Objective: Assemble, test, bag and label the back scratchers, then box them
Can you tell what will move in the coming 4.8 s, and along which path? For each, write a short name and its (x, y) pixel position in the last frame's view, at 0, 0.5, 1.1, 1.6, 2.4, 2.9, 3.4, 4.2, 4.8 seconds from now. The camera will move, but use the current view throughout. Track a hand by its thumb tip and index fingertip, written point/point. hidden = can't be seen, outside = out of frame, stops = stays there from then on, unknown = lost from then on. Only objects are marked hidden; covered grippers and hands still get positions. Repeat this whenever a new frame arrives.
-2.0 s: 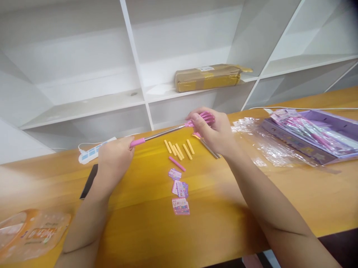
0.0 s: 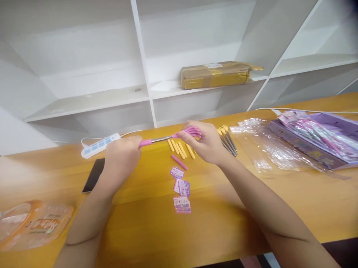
pink telescopic back scratcher: (158, 140) (162, 141) (180, 108) (190, 108) (192, 110) (193, 110) (168, 140) (160, 143) (161, 142)
left hand: (138, 142)/(133, 154) (148, 146)/(146, 152) (104, 128)/(105, 133) (101, 127)/(99, 134) (103, 130)/(104, 136) (99, 131)/(101, 139) (148, 148)/(149, 153) stops
right hand: (177, 134)/(181, 142) (179, 128)/(177, 142) (259, 81)/(267, 100) (290, 84)/(300, 92) (289, 87)/(291, 97) (292, 86)/(294, 96) (180, 124)/(184, 141) (173, 130)/(178, 145) (175, 128)/(180, 144)

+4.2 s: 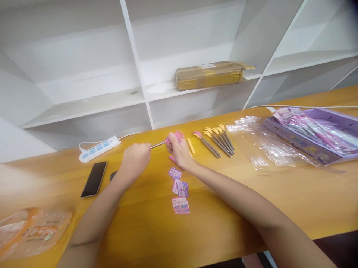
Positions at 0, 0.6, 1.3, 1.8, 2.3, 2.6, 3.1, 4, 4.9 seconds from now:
pink telescopic back scratcher: (157, 145) (157, 144) (193, 109) (195, 109) (189, 112) (186, 113) (185, 117) (166, 153) (158, 145)
left hand: (145, 149)/(146, 156) (146, 148)/(146, 155) (97, 131)/(99, 138) (100, 133)/(101, 140) (101, 134)/(102, 140) (101, 135)/(103, 141) (119, 138)/(121, 144) (153, 156)/(155, 161) (146, 148)/(147, 154)
right hand: (167, 132)/(174, 146) (169, 130)/(175, 145) (289, 82)/(289, 91) (307, 74)/(287, 91) (281, 82)/(272, 97) (269, 82)/(266, 97) (250, 83)/(248, 102) (178, 142)/(175, 154) (171, 132)/(178, 145)

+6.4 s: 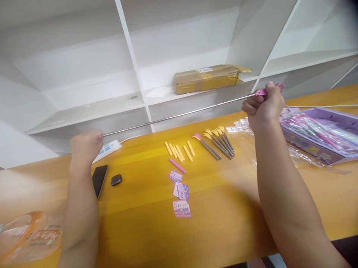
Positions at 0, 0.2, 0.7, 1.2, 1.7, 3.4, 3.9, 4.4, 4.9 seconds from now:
pink telescopic back scratcher: (180, 115) (180, 116) (186, 117) (182, 117) (187, 120) (158, 148) (158, 148) (161, 148) (173, 147)
clear plastic sleeve bag: hidden hidden hidden hidden hidden hidden hidden (259, 151) (220, 126)
left hand: (97, 136)/(96, 144) (99, 137)/(98, 145) (99, 140)/(100, 147) (94, 141)/(94, 149) (118, 145)/(120, 152) (179, 163)/(154, 162) (177, 162)/(154, 161) (176, 163)/(159, 162) (180, 162)/(181, 162)
right hand: (268, 85)/(266, 96) (268, 83)/(263, 97) (273, 90)/(270, 98) (271, 90)/(267, 98) (245, 84)/(244, 106) (223, 125)/(232, 129) unknown

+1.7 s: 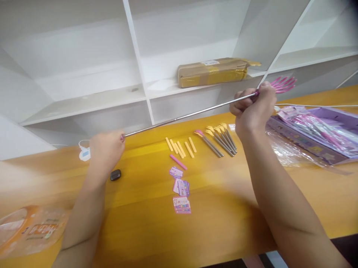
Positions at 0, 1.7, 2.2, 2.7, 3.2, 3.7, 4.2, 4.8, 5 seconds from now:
pink telescopic back scratcher: (193, 114) (160, 143) (160, 143) (164, 144) (176, 143) (165, 137) (188, 116) (187, 149) (184, 143)
clear plastic sleeve bag: hidden hidden hidden (262, 149) (228, 121) (176, 133) (162, 136) (130, 133) (131, 133)
left hand: (118, 139)/(119, 146) (182, 159)/(156, 158) (180, 158)/(156, 157) (179, 159)/(160, 158) (183, 158)/(184, 158) (176, 148)/(175, 152) (177, 150)/(172, 157) (134, 125)/(131, 131) (134, 126)/(132, 134)
right hand: (259, 76)/(256, 101) (227, 121)/(237, 126) unknown

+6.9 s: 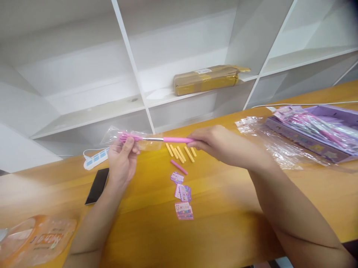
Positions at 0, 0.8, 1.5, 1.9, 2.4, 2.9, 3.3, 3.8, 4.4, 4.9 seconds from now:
pink telescopic back scratcher: (158, 139) (143, 143) (146, 147) (142, 141) (147, 142) (147, 143) (145, 143) (148, 151) (160, 189) (168, 201)
clear plastic sleeve bag: (133, 139) (113, 140) (138, 141) (137, 139) (142, 138) (141, 136) (140, 138) (144, 148) (157, 182) (165, 194)
left hand: (135, 138)/(132, 141) (147, 142)/(146, 145) (173, 163)/(169, 162) (160, 151)/(162, 153) (167, 156)/(169, 158) (176, 167)/(173, 161) (173, 163)/(172, 161) (170, 174)/(168, 170) (174, 225)/(178, 204) (165, 205)/(170, 201)
right hand: (187, 144)/(202, 152) (184, 149)/(188, 156) (175, 176)/(170, 154) (184, 183)/(170, 151) (179, 159)/(178, 165) (173, 159)/(173, 157) (173, 160)/(180, 153) (167, 167)/(168, 179) (172, 221)/(176, 226) (176, 238)/(175, 242)

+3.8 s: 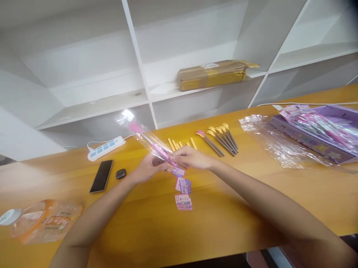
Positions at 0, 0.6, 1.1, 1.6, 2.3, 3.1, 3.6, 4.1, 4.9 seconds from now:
pink telescopic back scratcher: (152, 144) (161, 182) (168, 193) (170, 209) (173, 242) (175, 240) stops
clear plastic sleeve bag: (148, 141) (158, 175) (166, 187) (168, 200) (171, 227) (174, 228) stops
purple and pink label card: (178, 172) (178, 172) (178, 172) (178, 172) (178, 172) (171, 175) (170, 179) (171, 182) (170, 187)
left hand: (172, 167)/(170, 163) (174, 215)/(178, 196) (166, 197)/(170, 193) unknown
right hand: (170, 160)/(170, 172) (173, 211)/(175, 216) (175, 227)/(174, 230) (177, 198)/(184, 199) (182, 171)/(185, 172) (177, 179)/(176, 175) (177, 180)/(176, 178) (179, 180)/(175, 179) (179, 185)/(172, 184)

